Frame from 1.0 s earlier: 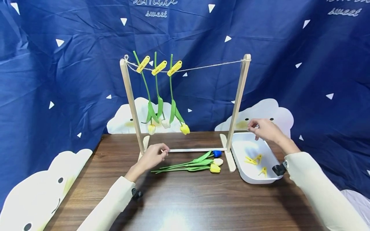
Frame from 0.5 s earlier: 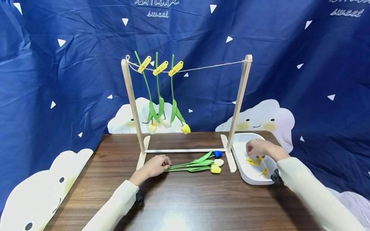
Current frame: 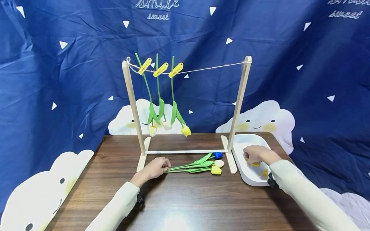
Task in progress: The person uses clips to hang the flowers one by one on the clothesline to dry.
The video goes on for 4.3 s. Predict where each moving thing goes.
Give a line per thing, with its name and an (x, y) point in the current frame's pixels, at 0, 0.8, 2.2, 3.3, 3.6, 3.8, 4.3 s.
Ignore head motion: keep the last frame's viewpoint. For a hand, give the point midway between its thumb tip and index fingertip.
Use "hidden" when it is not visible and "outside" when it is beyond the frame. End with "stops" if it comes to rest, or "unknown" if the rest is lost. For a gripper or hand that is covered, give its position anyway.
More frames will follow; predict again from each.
blue tulip: (195, 163) (193, 158) (177, 144) (188, 126) (193, 117) (194, 110) (195, 98)
yellow clothespin: (253, 163) (250, 159) (247, 142) (218, 124) (212, 113) (209, 101) (205, 74)
left hand: (174, 168) (172, 158) (177, 132) (192, 115) (197, 103) (198, 96) (200, 81)
right hand: (253, 163) (252, 161) (247, 141) (219, 122) (214, 109) (213, 98) (211, 69)

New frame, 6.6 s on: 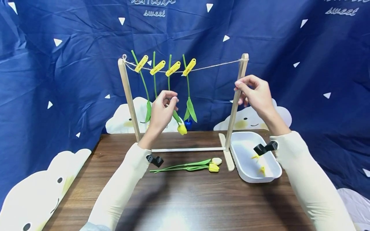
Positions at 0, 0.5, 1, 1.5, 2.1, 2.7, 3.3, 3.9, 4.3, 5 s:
white tulip: (190, 164) (190, 164) (190, 164) (190, 164) (190, 164) (190, 164) (190, 157) (187, 147) (192, 145) (196, 136)
yellow clothespin: (256, 157) (256, 157) (256, 157) (256, 157) (256, 157) (250, 154) (249, 149) (245, 132) (242, 117) (229, 108)
left hand: (181, 96) (179, 123) (177, 146) (176, 159) (176, 166) (175, 166) (178, 157) (178, 146) (185, 139) (195, 121)
right hand: (240, 84) (258, 111) (256, 130) (258, 146) (262, 155) (255, 156) (253, 151) (247, 131) (247, 116) (232, 105)

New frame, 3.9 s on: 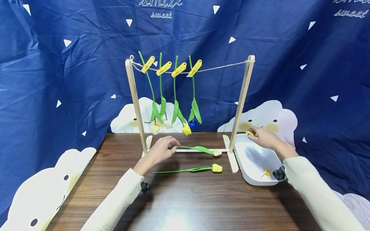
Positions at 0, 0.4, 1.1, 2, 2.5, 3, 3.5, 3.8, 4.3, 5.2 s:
white tulip: (192, 148) (198, 146) (202, 137) (203, 112) (208, 104) (207, 97) stops
yellow clothespin: (250, 133) (247, 119) (235, 110) (226, 88) (226, 75) (223, 63) (218, 62) (214, 66) stops
left hand: (182, 146) (189, 140) (200, 122) (218, 88) (220, 80) (216, 78) (215, 75) (215, 76) (215, 77) (206, 88)
right hand: (252, 133) (252, 118) (237, 106) (229, 82) (230, 69) (229, 58) (225, 55) (221, 58) (220, 60) (244, 77)

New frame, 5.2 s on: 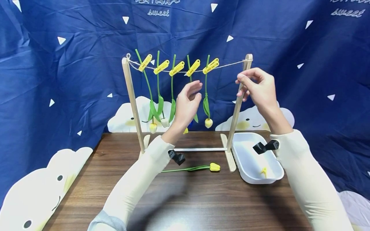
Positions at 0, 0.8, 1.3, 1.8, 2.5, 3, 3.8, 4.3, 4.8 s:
yellow tulip: (189, 169) (189, 169) (189, 169) (189, 168) (191, 164) (193, 159) (196, 144) (196, 145) (201, 131)
yellow clothespin: (263, 171) (263, 171) (263, 171) (257, 165) (255, 159) (252, 146) (249, 125) (242, 117) (235, 106)
left hand: (204, 87) (186, 147) (171, 173) (170, 172) (175, 167) (174, 159) (184, 137) (198, 125) (215, 111)
right hand: (242, 76) (254, 140) (270, 166) (262, 166) (255, 157) (254, 147) (248, 126) (241, 118) (235, 105)

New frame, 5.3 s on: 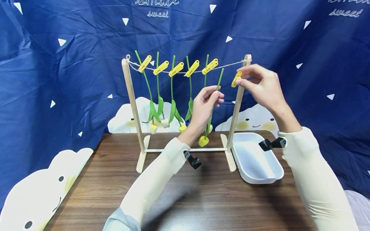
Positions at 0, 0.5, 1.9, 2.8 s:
yellow tulip: (212, 110) (221, 99) (221, 93) (223, 92)
yellow clothespin: (236, 80) (237, 62) (228, 63) (228, 63)
left hand: (223, 90) (228, 79) (229, 74) unknown
right hand: (241, 76) (244, 55) (235, 58) unknown

